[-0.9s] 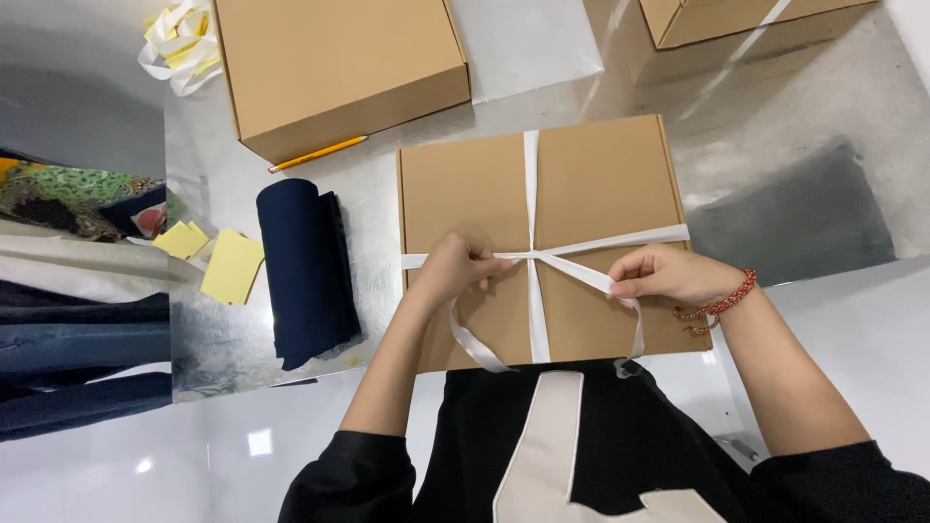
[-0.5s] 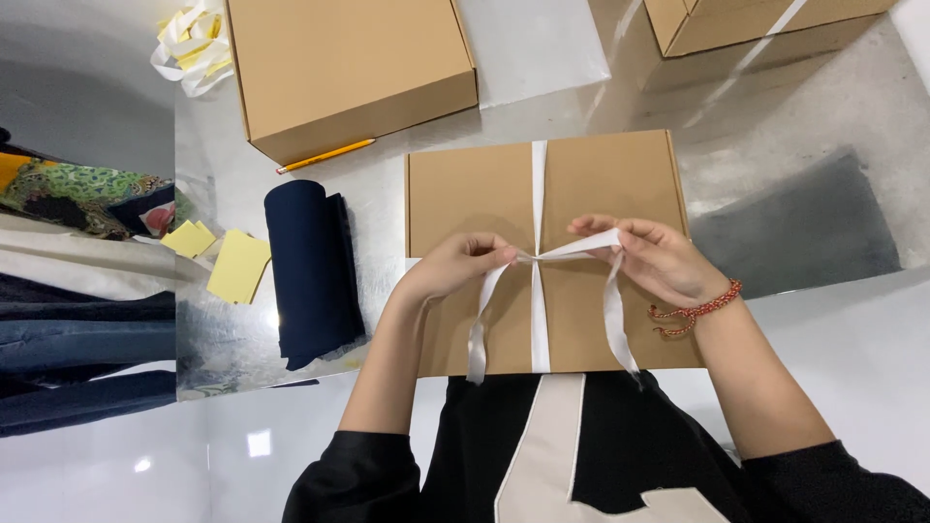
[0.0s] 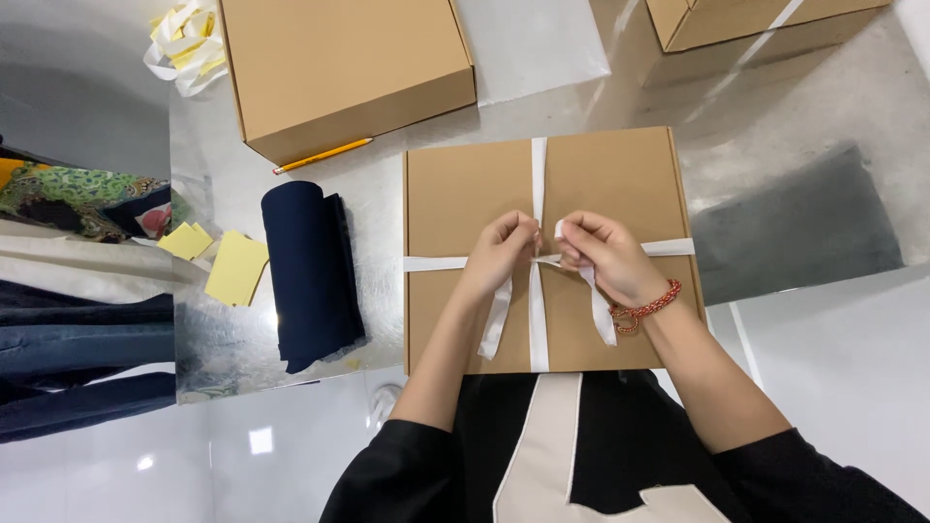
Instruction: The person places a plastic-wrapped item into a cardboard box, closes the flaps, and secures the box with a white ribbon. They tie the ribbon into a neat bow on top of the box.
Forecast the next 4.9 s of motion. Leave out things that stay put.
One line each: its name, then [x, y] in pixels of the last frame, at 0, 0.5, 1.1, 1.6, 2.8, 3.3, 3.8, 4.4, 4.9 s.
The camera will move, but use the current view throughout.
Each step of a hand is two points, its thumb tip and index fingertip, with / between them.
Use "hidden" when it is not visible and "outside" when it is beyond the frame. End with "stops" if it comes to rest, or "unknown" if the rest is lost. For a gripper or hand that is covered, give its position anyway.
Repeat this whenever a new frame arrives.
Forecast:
left hand: [537, 223]/[538, 235] [546, 254]/[557, 246] [560, 268]/[568, 256] [562, 262]/[573, 259] [547, 261]/[536, 239] [555, 269]/[561, 263] [547, 269]/[561, 266] [546, 260]/[558, 257] [493, 262]/[493, 260]
right hand: [566, 225]/[557, 234] [555, 253]/[539, 250] [557, 266]/[536, 253] [556, 265]/[557, 250] [551, 272]/[549, 249] [557, 270]/[553, 250] [572, 252]/[565, 233] [567, 259]/[554, 249] [602, 256]/[596, 251]

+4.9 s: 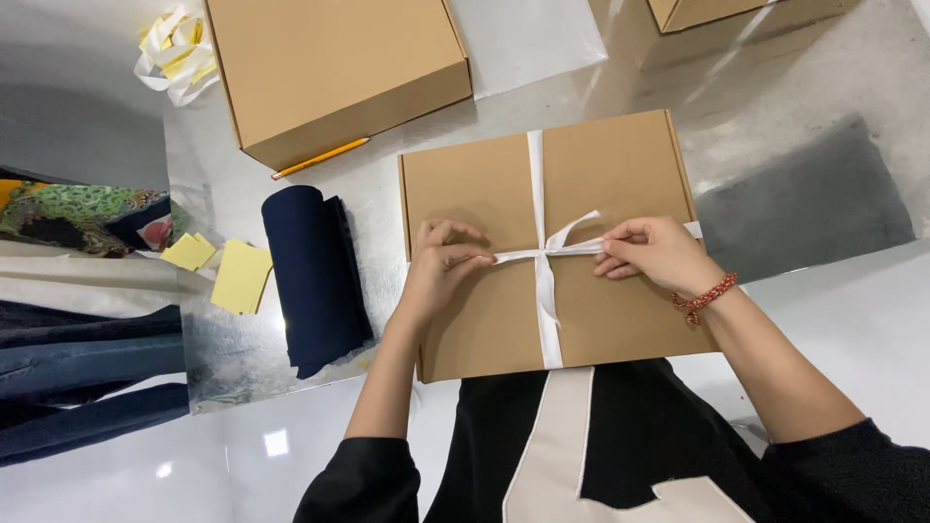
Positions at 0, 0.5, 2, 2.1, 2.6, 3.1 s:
left hand: [493, 261]/[492, 259] [516, 300]/[521, 295] [515, 274]/[517, 269] [521, 280]/[522, 276] [554, 249]/[547, 235] [549, 235]/[544, 234]
right hand: [603, 249]/[596, 243] [585, 216]/[585, 212] [587, 237]/[585, 232] [582, 225]/[581, 226] [567, 211]/[563, 214] [568, 256]/[571, 247]

